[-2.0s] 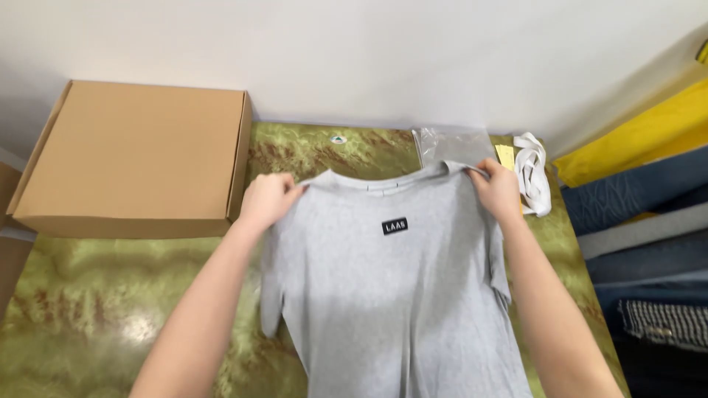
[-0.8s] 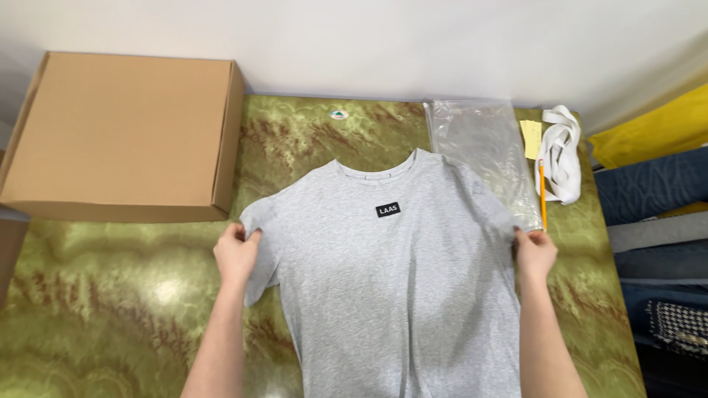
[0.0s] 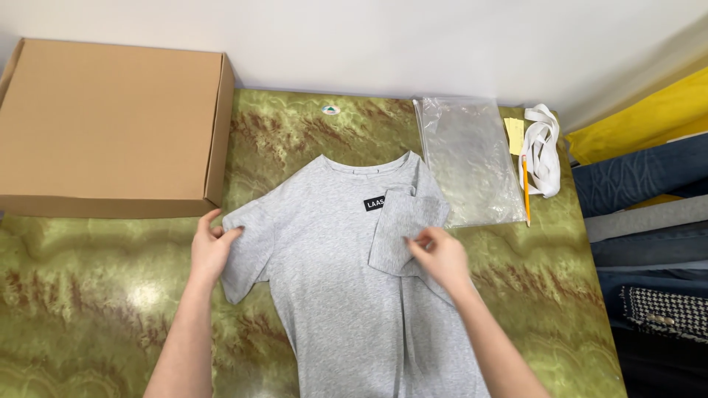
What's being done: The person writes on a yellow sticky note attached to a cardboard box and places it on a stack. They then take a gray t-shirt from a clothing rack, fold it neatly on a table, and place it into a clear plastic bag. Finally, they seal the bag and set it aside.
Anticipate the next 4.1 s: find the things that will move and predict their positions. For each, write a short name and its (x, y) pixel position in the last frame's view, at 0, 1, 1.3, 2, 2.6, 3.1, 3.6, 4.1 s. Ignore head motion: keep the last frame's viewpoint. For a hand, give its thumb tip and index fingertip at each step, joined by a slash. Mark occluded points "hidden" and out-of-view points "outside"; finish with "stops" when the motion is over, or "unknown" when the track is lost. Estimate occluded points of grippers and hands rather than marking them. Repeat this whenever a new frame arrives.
gray t-shirt: (371, 282) (357, 288) (349, 292) (305, 300) (326, 273) (355, 202) (362, 209) (355, 219)
left hand: (242, 231)/(222, 213) (181, 234)/(157, 223) (226, 280)/(210, 253) (159, 262)/(164, 255) (223, 261)/(220, 259) (267, 147)/(232, 113) (323, 288)/(311, 286) (303, 263)/(307, 287)
right hand: (407, 244)/(415, 243) (389, 249)/(393, 252) (405, 239)/(401, 233) (263, 269)/(255, 259) (350, 206)/(357, 204) (394, 106)/(418, 92) (415, 262)/(428, 260) (317, 345)/(325, 335)

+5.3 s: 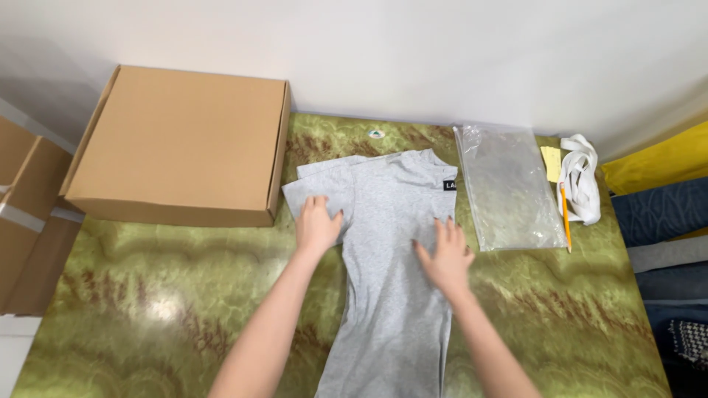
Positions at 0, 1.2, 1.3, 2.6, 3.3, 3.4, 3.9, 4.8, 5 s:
gray t-shirt: (393, 271) (417, 250) (412, 251) (411, 282) (400, 282) (397, 289) (394, 302) stops
left hand: (339, 213)/(326, 201) (439, 194)/(425, 202) (414, 187)/(408, 193) (372, 218)/(384, 206) (378, 199)/(382, 192) (371, 233)/(377, 213) (374, 234)/(377, 210) (374, 251)/(372, 221) (371, 258)/(371, 232)
right hand: (413, 243)/(434, 221) (470, 238)/(465, 230) (478, 233)/(475, 230) (474, 239)/(458, 218) (435, 213)/(441, 202) (429, 241)/(430, 226) (419, 245)/(419, 216) (414, 259)/(412, 229) (416, 260)/(418, 237)

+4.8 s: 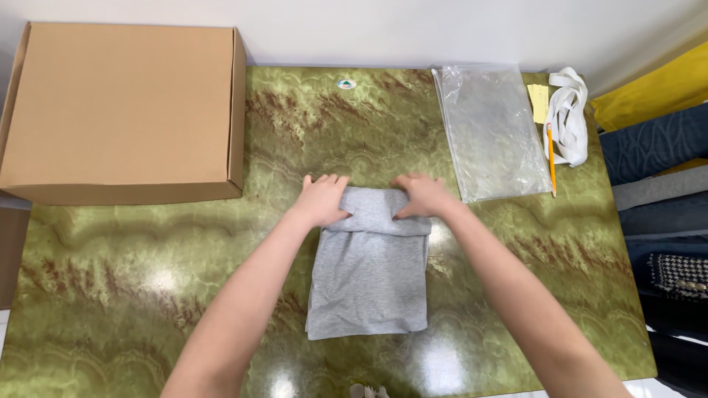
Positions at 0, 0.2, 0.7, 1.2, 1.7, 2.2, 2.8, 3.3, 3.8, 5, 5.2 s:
gray t-shirt: (371, 260) (371, 264) (374, 258) (369, 255) (365, 259) (362, 254) (302, 141) (291, 138) stops
clear plastic zip bag: (491, 132) (491, 132) (491, 132) (491, 132) (491, 132) (491, 132) (490, 125) (466, 149) (419, 224) (417, 247) (412, 246)
left hand: (350, 216)/(346, 185) (348, 223)/(346, 195) (355, 272)/(352, 254) (347, 247)/(345, 220) (348, 297)/(346, 268) (369, 275)/(374, 244) (317, 150)/(297, 129) (389, 190)/(391, 193) (378, 250)/(384, 250) (375, 271)/(378, 270) (367, 268)/(371, 271)
right hand: (393, 220)/(390, 189) (395, 220)/(397, 196) (399, 274)/(399, 257) (395, 240)/(396, 214) (381, 288)/(392, 269) (388, 247)/(396, 224) (462, 185)/(465, 173) (447, 198)/(443, 198) (391, 277)/(386, 276) (394, 283)/(388, 277) (424, 268)/(419, 262)

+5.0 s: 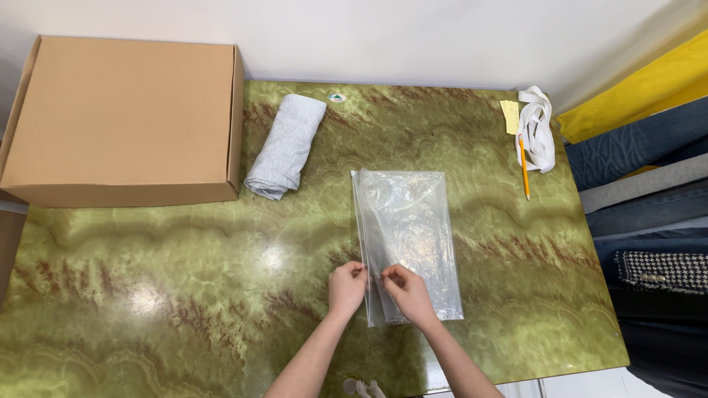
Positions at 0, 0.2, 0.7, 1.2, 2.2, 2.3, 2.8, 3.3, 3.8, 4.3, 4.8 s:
gray t-shirt: (285, 146) (285, 146) (285, 146) (285, 146) (285, 146) (285, 146) (289, 143) (318, 234) (315, 241) (337, 260) (412, 229)
clear plastic zip bag: (407, 245) (403, 244) (456, 242) (455, 239) (462, 233) (464, 231) (471, 223) (465, 222) (463, 231) stops
left hand: (368, 271)/(371, 270) (360, 268)/(364, 271) (363, 269)/(362, 280) (374, 272)/(370, 276) (364, 258)/(367, 242) (360, 235)/(362, 223) (296, 154)/(265, 146) (323, 245)/(289, 233) (325, 254)/(305, 237) (349, 269)/(334, 244) (423, 231)/(405, 216)
right hand: (386, 282)/(380, 277) (414, 266)/(409, 261) (587, 284)/(584, 279) (365, 253)/(379, 254) (436, 224)/(436, 243) (426, 228)/(428, 245) (408, 225)/(419, 244) (405, 231)/(416, 250) (395, 238)/(402, 249) (398, 237)/(404, 248) (384, 264)/(388, 274)

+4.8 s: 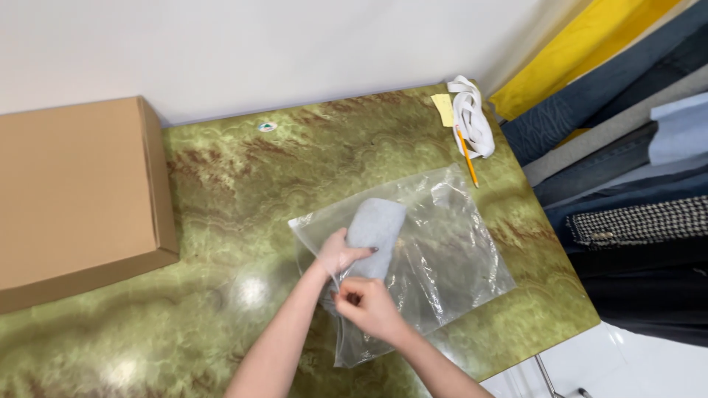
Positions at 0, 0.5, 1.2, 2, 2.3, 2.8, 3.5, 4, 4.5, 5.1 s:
gray t-shirt: (366, 250) (449, 231) stops
clear plastic zip bag: (404, 260) (407, 254) (400, 268) (395, 268) (393, 269) (394, 266) stops
left hand: (375, 251)/(358, 237) (444, 240)/(437, 225) (257, 259)/(262, 267) (281, 225)/(281, 225) (280, 229)/(283, 226) (278, 228)/(280, 229) (278, 231)/(278, 232) (275, 238)/(276, 237) (278, 241)/(279, 238) (281, 237)/(280, 238)
right hand: (339, 300)/(345, 310) (352, 294)/(371, 305) (327, 310)/(343, 315) (287, 220)/(288, 222) (287, 222)/(288, 229) (287, 220)/(287, 224) (281, 224)/(284, 230) (279, 227)/(280, 234) stops

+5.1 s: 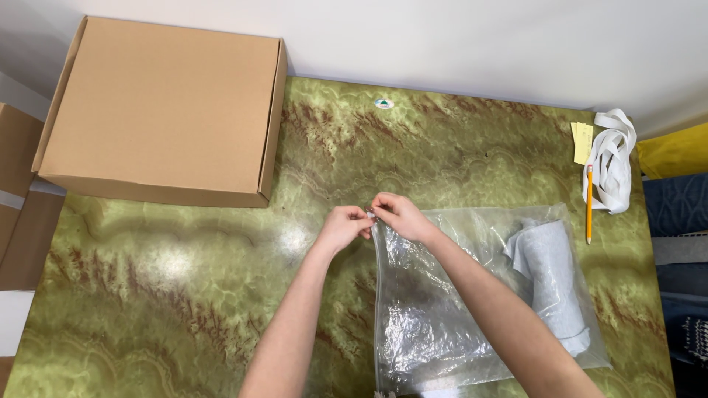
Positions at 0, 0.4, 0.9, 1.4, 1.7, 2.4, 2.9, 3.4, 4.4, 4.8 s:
gray t-shirt: (553, 285) (553, 285) (553, 285) (547, 281) (546, 268) (541, 277) stops
clear plastic zip bag: (485, 296) (485, 296) (483, 292) (475, 282) (467, 266) (470, 276) (472, 284) (547, 299) (576, 310) (575, 302)
left hand: (374, 222)/(372, 223) (374, 224)/(372, 225) (375, 217)/(373, 216) (377, 256)/(374, 255) (361, 323)/(355, 321) (377, 297)/(369, 307) (385, 315)/(381, 322) (559, 363)/(555, 350) (587, 279)/(600, 251) (588, 275)/(605, 248)
right hand: (372, 211)/(376, 215) (369, 215)/(372, 221) (368, 207)/(372, 213) (378, 187)/(381, 192) (395, 155)/(398, 160) (463, 262)/(483, 241) (450, 300)/(469, 281) (561, 316)/(549, 308) (588, 307)/(613, 290) (571, 299)/(598, 280)

